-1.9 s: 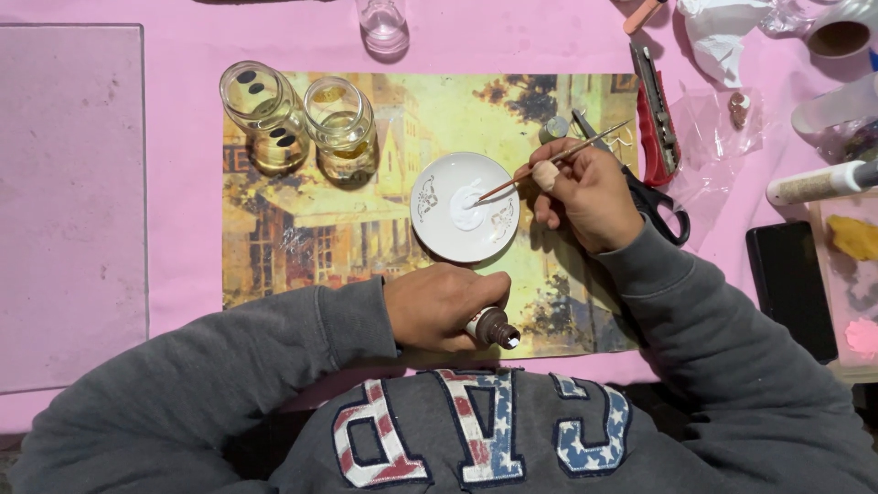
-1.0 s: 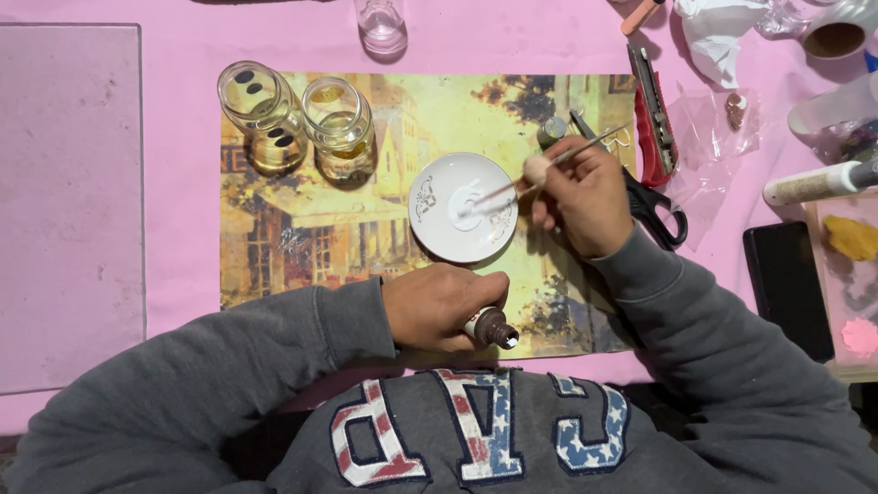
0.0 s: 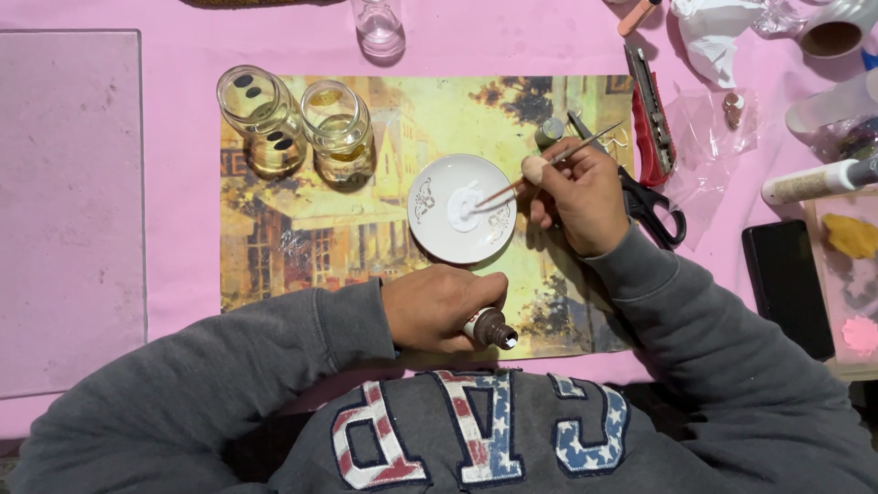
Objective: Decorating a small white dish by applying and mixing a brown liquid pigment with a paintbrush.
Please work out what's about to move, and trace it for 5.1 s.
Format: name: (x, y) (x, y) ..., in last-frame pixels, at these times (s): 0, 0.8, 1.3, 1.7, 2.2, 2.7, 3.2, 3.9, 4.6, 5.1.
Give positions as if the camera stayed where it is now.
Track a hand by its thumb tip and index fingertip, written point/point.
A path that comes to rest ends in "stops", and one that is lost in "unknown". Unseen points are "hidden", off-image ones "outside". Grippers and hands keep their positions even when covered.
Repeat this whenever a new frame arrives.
right hand: (529, 160)/(539, 166) (523, 162)/(533, 164) (528, 158)/(536, 163) (541, 154)/(549, 158) (529, 164)/(539, 167) (522, 171)/(532, 172) (519, 176)/(527, 177) (536, 151)/(545, 153) (539, 153)/(551, 154) (528, 172)/(537, 172)

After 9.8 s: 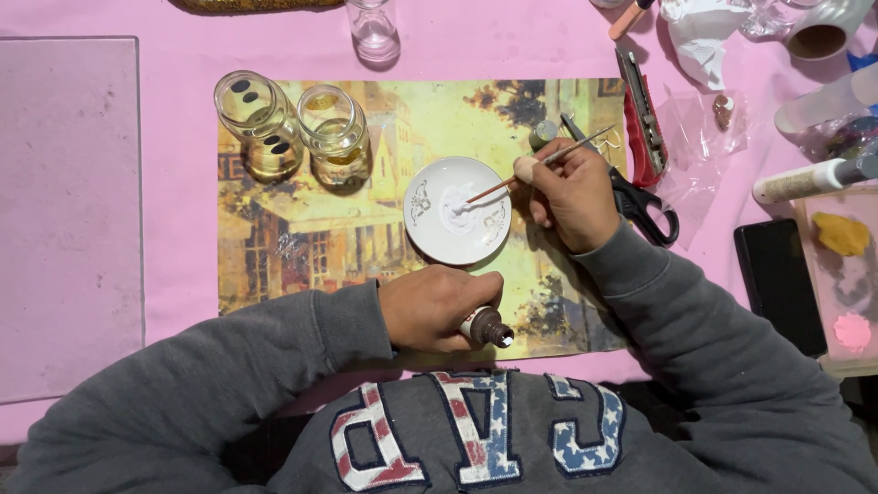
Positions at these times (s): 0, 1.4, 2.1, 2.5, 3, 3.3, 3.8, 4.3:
thin paintbrush: (536, 166) (536, 167) (543, 161) (528, 168) (539, 163) (542, 161) (554, 152) (558, 147)
right hand: (518, 162)/(531, 167) (516, 166)/(525, 167) (525, 160)/(534, 161) (504, 173)/(513, 174) (518, 166)/(527, 163) (523, 162)/(531, 160) (538, 152)/(547, 151) (538, 144)/(550, 146)

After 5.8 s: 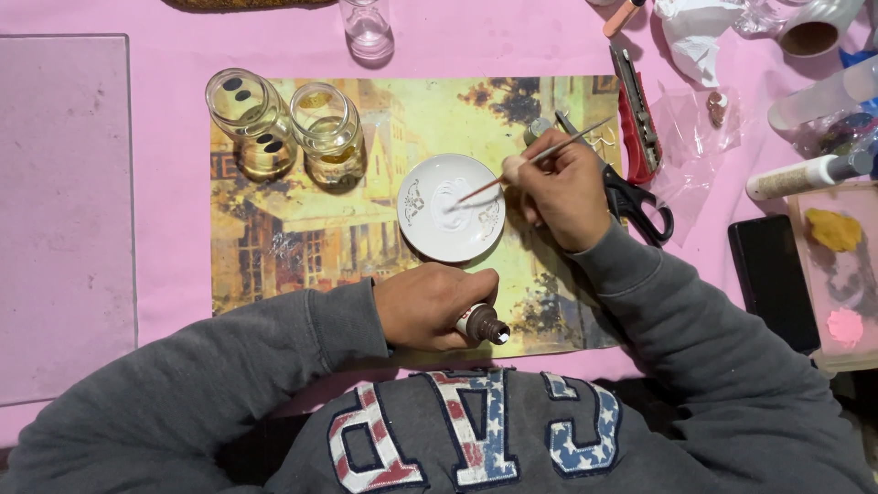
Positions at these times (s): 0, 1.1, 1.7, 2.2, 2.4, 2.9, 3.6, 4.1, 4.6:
right hand: (509, 166)/(521, 167) (512, 165)/(522, 166) (525, 155)/(532, 156) (517, 166)/(526, 166) (508, 168)/(518, 169) (515, 157)/(527, 158) (519, 163)/(531, 165) (504, 171)/(517, 172) (504, 165)/(516, 168)

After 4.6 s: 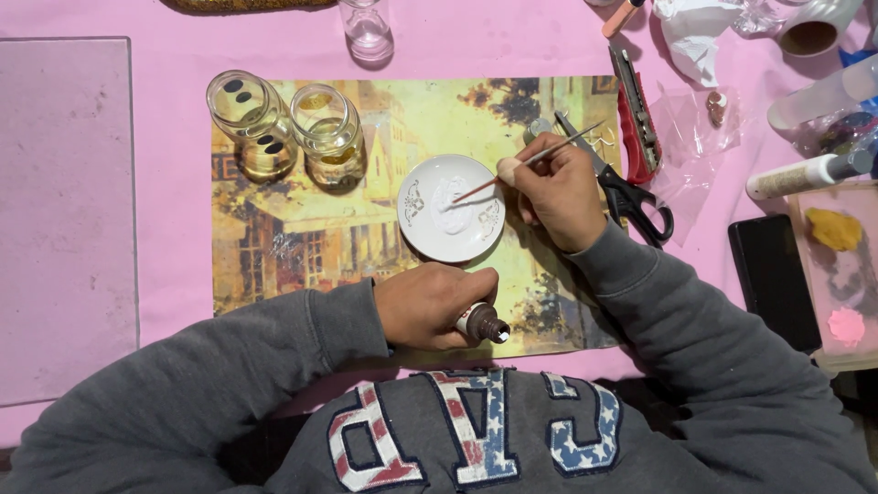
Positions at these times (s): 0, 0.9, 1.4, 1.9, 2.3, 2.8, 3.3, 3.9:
thin paintbrush: (525, 165) (536, 159) (528, 159) (535, 158) (547, 156) (542, 162) (529, 161) (531, 165)
right hand: (503, 166)/(516, 169) (516, 161)/(526, 163) (507, 162)/(518, 164) (514, 158)/(528, 159) (528, 156)/(540, 156) (522, 163)/(534, 165) (511, 159)/(524, 162) (510, 167)/(523, 168)

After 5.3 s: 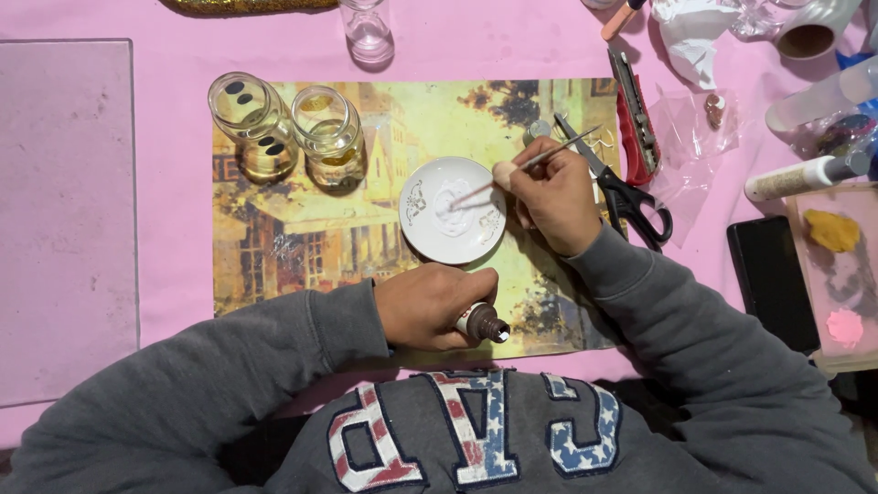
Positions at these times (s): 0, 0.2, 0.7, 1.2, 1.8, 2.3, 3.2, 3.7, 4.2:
right hand: (499, 171)/(513, 172) (511, 165)/(522, 168) (519, 160)/(530, 165) (515, 163)/(525, 168) (506, 166)/(518, 168) (509, 164)/(520, 168) (509, 172)/(522, 172) (511, 166)/(522, 167) (515, 167)/(522, 158)

